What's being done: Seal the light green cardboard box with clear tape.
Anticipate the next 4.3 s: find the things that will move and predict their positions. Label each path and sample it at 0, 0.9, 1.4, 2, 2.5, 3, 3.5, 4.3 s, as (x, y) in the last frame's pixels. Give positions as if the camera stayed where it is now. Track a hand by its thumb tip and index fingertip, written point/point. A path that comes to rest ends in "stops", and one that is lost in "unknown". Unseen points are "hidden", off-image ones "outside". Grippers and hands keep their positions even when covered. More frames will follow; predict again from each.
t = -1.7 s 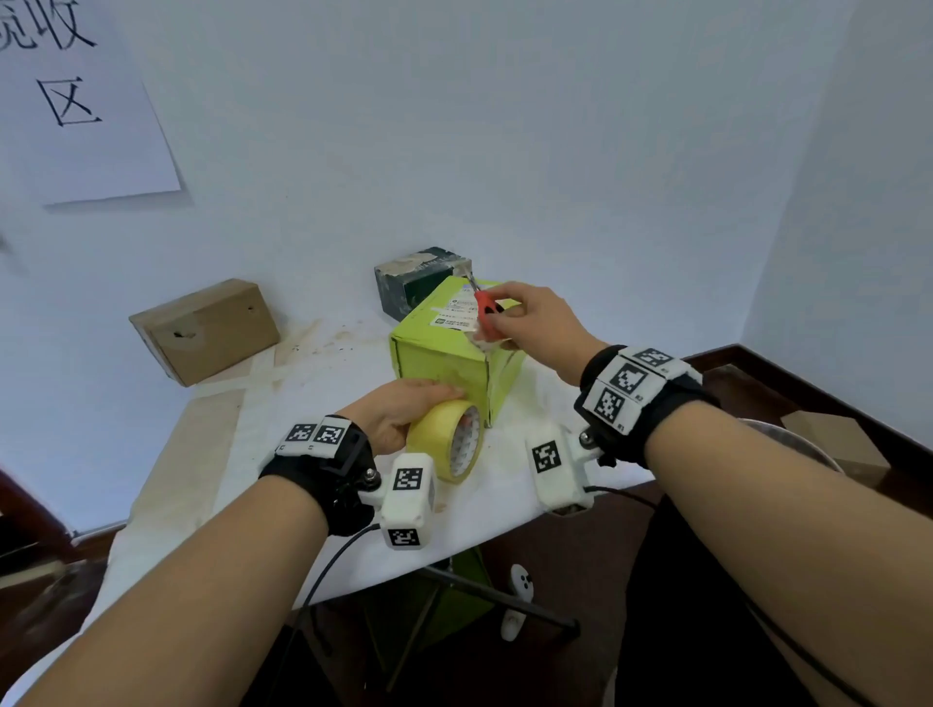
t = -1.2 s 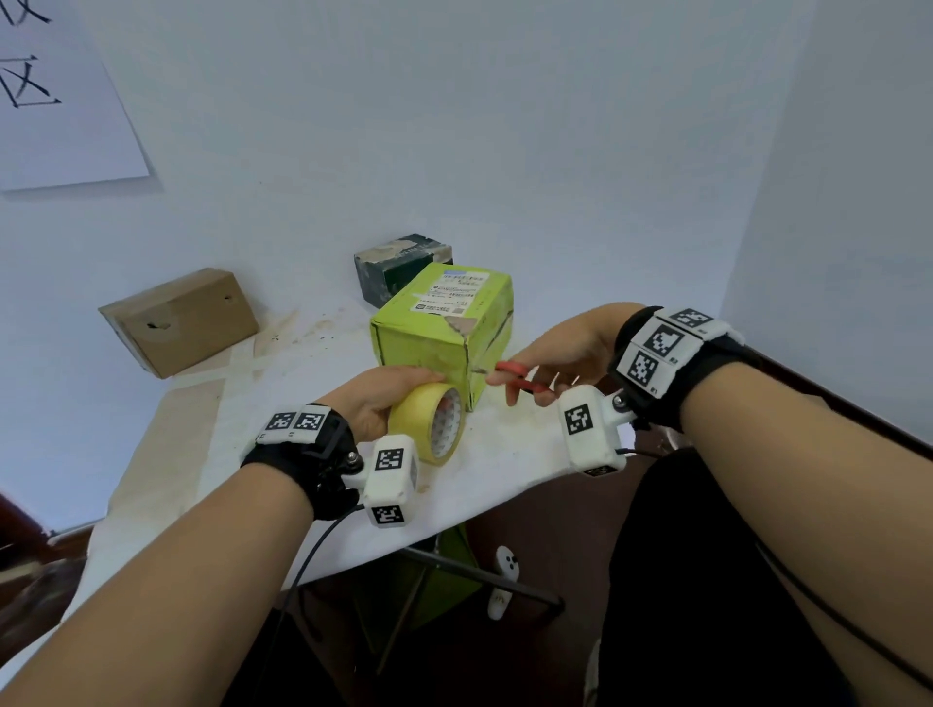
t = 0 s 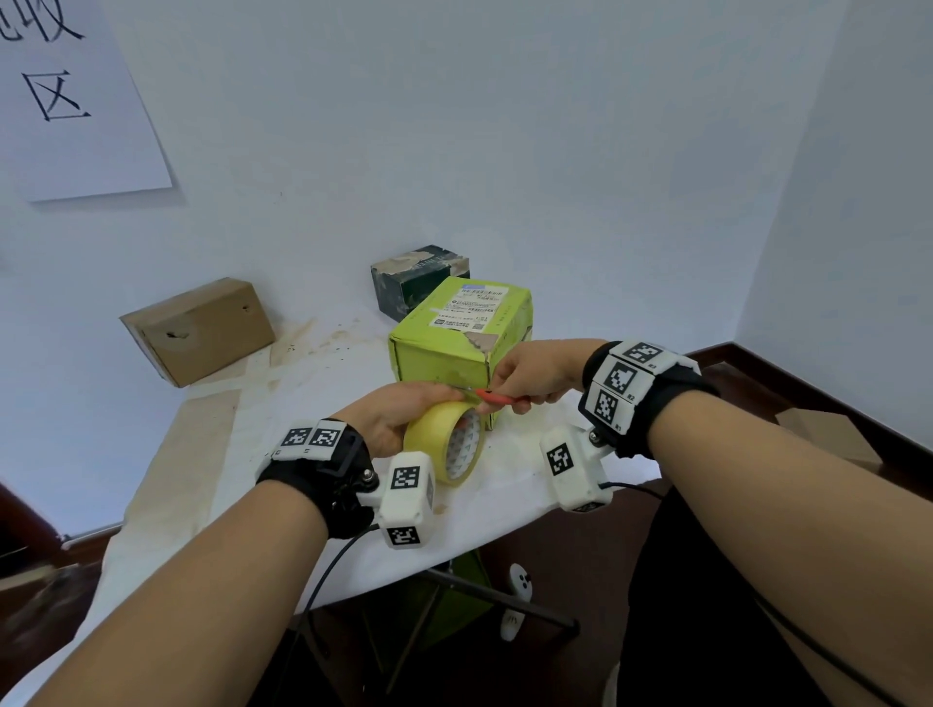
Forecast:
light green cardboard box: (459, 340) (459, 340) (459, 340) (451, 349) (454, 349) (460, 350) (446, 353) (458, 366)
roll of yellowish clear tape: (445, 442) (390, 383) (380, 402) (382, 409) (386, 410) (371, 410) (347, 393) (335, 356)
red-handled scissors: (490, 396) (552, 394) (532, 396) hidden hidden hidden hidden hidden
left hand: (466, 396)/(472, 403) (408, 345)/(407, 348) (405, 364)/(405, 366) (403, 363)/(405, 365) (405, 366)/(406, 370) (393, 368)/(395, 369) (367, 346)/(366, 355) (342, 293)/(343, 303)
right hand: (474, 413)/(498, 409) (553, 406)/(563, 422) (527, 369)/(538, 377) (448, 357)/(453, 332) (459, 384)/(451, 326) (453, 372)/(451, 337) (418, 391)/(405, 347) (407, 320)/(410, 337)

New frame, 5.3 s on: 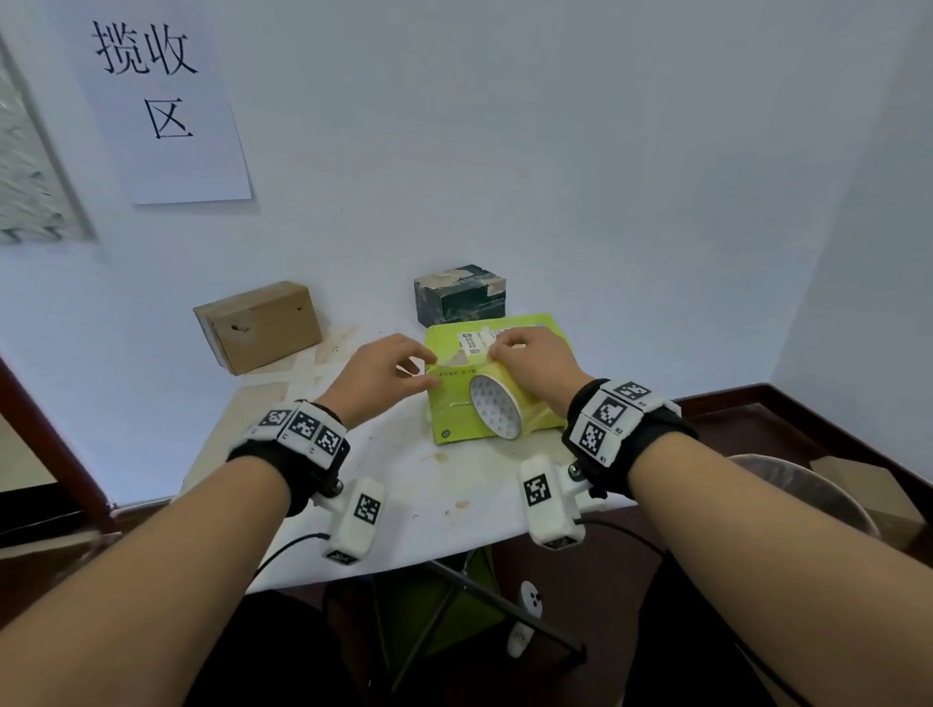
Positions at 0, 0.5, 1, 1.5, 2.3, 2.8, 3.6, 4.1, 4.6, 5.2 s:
light green cardboard box: (493, 375) (493, 375) (493, 375) (493, 375) (493, 375) (493, 375) (490, 356) stops
roll of yellowish clear tape: (507, 399) (506, 419) (505, 427) (504, 425) (505, 423) (508, 421) (520, 405) (528, 402) (518, 397) (508, 389)
left hand: (437, 378)/(434, 367) (435, 368)/(433, 374) (431, 382)/(428, 370) (432, 377)/(431, 366) (425, 358)/(427, 362) (435, 373)/(436, 372) (435, 363)/(446, 360) (454, 364)/(461, 366) (442, 327)/(453, 320) (496, 351)/(486, 350)
right hand: (494, 349)/(485, 358) (489, 375)/(481, 380) (493, 378)/(492, 394) (494, 375)/(492, 392) (493, 374)/(485, 386) (494, 371)/(485, 383) (498, 362)/(494, 369) (507, 362)/(503, 369) (495, 347)/(492, 355) (497, 332)/(500, 354)

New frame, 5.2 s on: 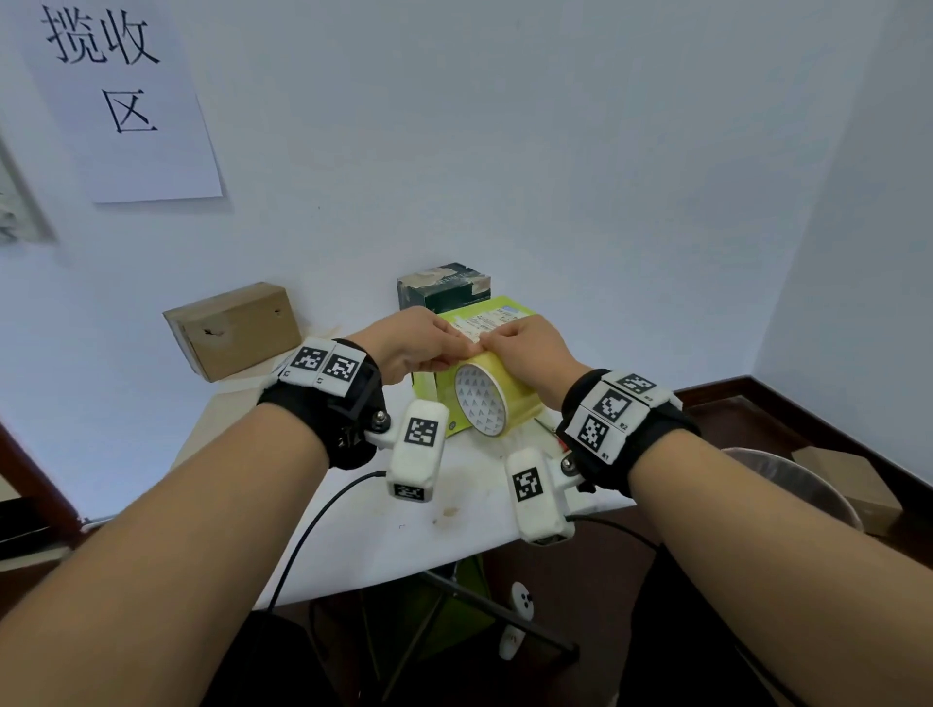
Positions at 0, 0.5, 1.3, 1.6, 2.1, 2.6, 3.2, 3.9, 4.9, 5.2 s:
roll of yellowish clear tape: (494, 392) (499, 377) (475, 405) (475, 410) (489, 412) (486, 406) (485, 410) (479, 421) stops
left hand: (481, 353)/(472, 352) (477, 339)/(471, 345) (435, 321)/(427, 327) (430, 319)/(424, 323) (431, 306)/(424, 312) (429, 317)/(424, 323) (430, 320)/(426, 325) (430, 328)/(427, 331) (411, 320)/(426, 325) (388, 339)/(425, 348)
right hand: (482, 334)/(485, 355) (493, 337)/(493, 340) (458, 361)/(470, 367) (461, 364)/(475, 374) (467, 358)/(487, 363) (466, 350)/(485, 365) (467, 356)/(485, 372) (468, 365)/(482, 393) (464, 364)/(477, 385) (466, 365)/(476, 387)

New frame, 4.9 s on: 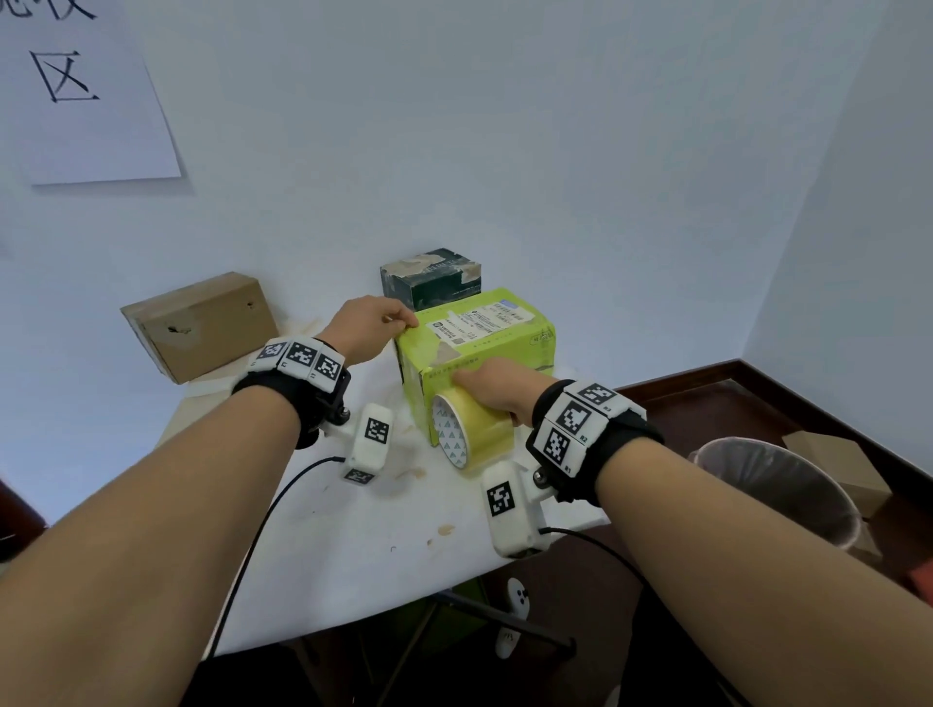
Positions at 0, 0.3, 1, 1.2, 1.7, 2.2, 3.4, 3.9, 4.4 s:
roll of yellowish clear tape: (472, 429) (471, 436) (468, 457) (472, 459) (476, 464) (471, 466) (460, 466) (463, 463) (467, 461)
left hand: (399, 317)/(415, 322) (373, 340)/(414, 348) (432, 399)/(420, 374) (430, 390)/(420, 376) (424, 389)/(431, 371) (423, 388)/(430, 370) (444, 381)/(425, 387) (439, 381)/(422, 380) (461, 370)/(450, 358)
right hand: (458, 367)/(472, 388) (460, 368)/(471, 391) (462, 375)/(470, 406) (459, 372)/(470, 408) (468, 383)/(465, 403) (457, 385)/(464, 410) (457, 395)/(464, 409) stops

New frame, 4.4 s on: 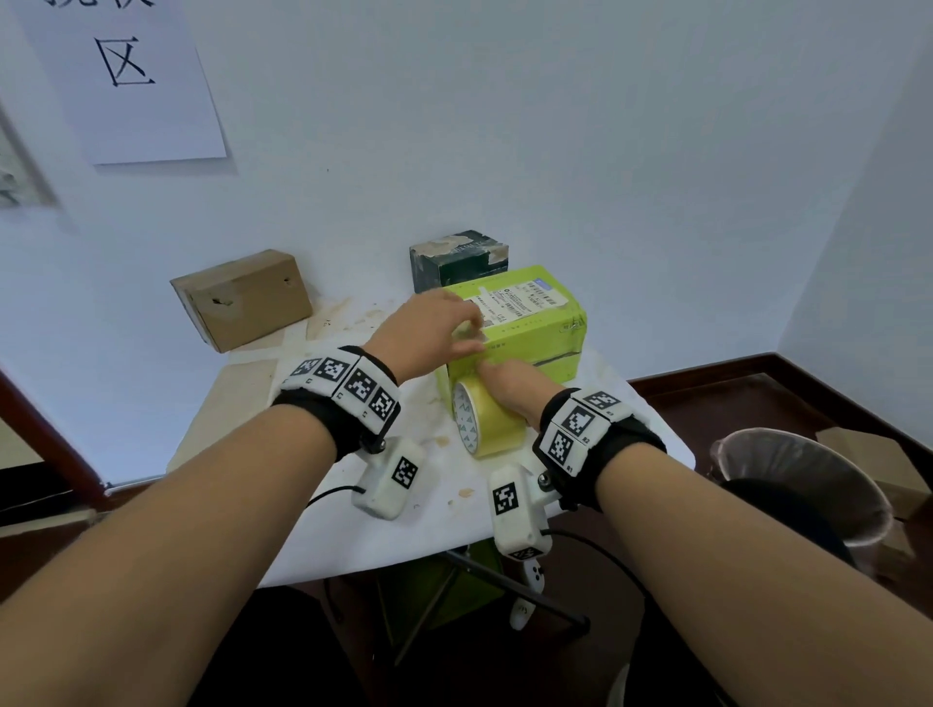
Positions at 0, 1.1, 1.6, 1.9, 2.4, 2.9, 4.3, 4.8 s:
roll of yellowish clear tape: (488, 415) (485, 413) (485, 413) (485, 413) (485, 413) (485, 413) (458, 410) (457, 415)
red-handled scissors: hidden (592, 423) (588, 415) (593, 379) (504, 291) (484, 301) (473, 320) (471, 321)
left hand: (485, 341)/(474, 331) (474, 346)/(474, 334) (475, 347)/(475, 336) (476, 343)/(476, 332) (465, 343)/(474, 329) (428, 308)/(431, 319) (461, 362)/(466, 373) (460, 366)/(461, 377)
right hand: (485, 368)/(490, 383) (592, 400)/(591, 404) (596, 426)/(607, 424) (617, 392)/(613, 387) (500, 305)/(499, 296) (477, 312)/(484, 310) (472, 336)/(472, 320) (473, 336)/(473, 321)

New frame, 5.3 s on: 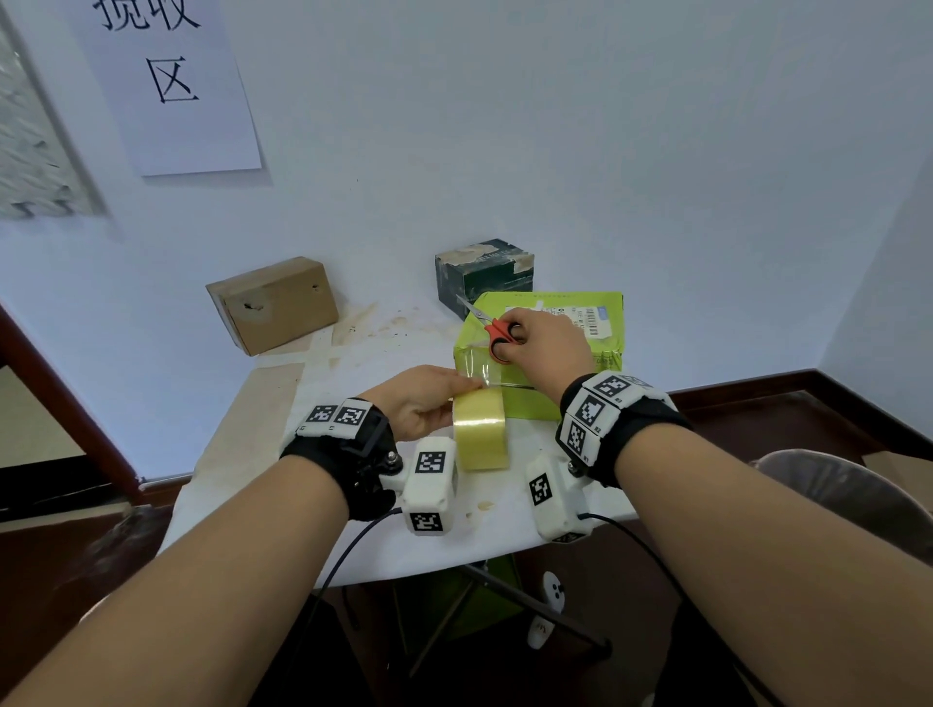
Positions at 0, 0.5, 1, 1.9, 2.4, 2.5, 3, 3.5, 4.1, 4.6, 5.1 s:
roll of yellowish clear tape: (480, 429) (474, 430) (473, 427) (471, 433) (474, 429) (474, 429) (471, 427) (471, 424) (472, 422) (455, 438) (384, 424)
red-handled scissors: (496, 329) (493, 328) (501, 316) (540, 376) (540, 381) (548, 381) (534, 381) (530, 379) (515, 381) (512, 385) (524, 400)
left hand: (480, 383)/(488, 388) (483, 385)/(493, 389) (485, 385)/(495, 386) (489, 387)/(498, 386) (489, 387)/(495, 388) (487, 387)/(495, 389) (487, 388)/(492, 391) (487, 386)/(494, 388) (488, 385)/(497, 385) (480, 392)/(483, 393) (415, 379)/(422, 378)
right hand: (495, 342)/(496, 325) (495, 343)/(495, 328) (501, 331)/(497, 317) (523, 389)/(543, 397) (532, 395)/(570, 396) (541, 391)/(577, 389) (526, 396)/(538, 394) (514, 395)/(530, 382) (498, 396)/(511, 389) (498, 399)/(526, 387) (519, 426)/(541, 414)

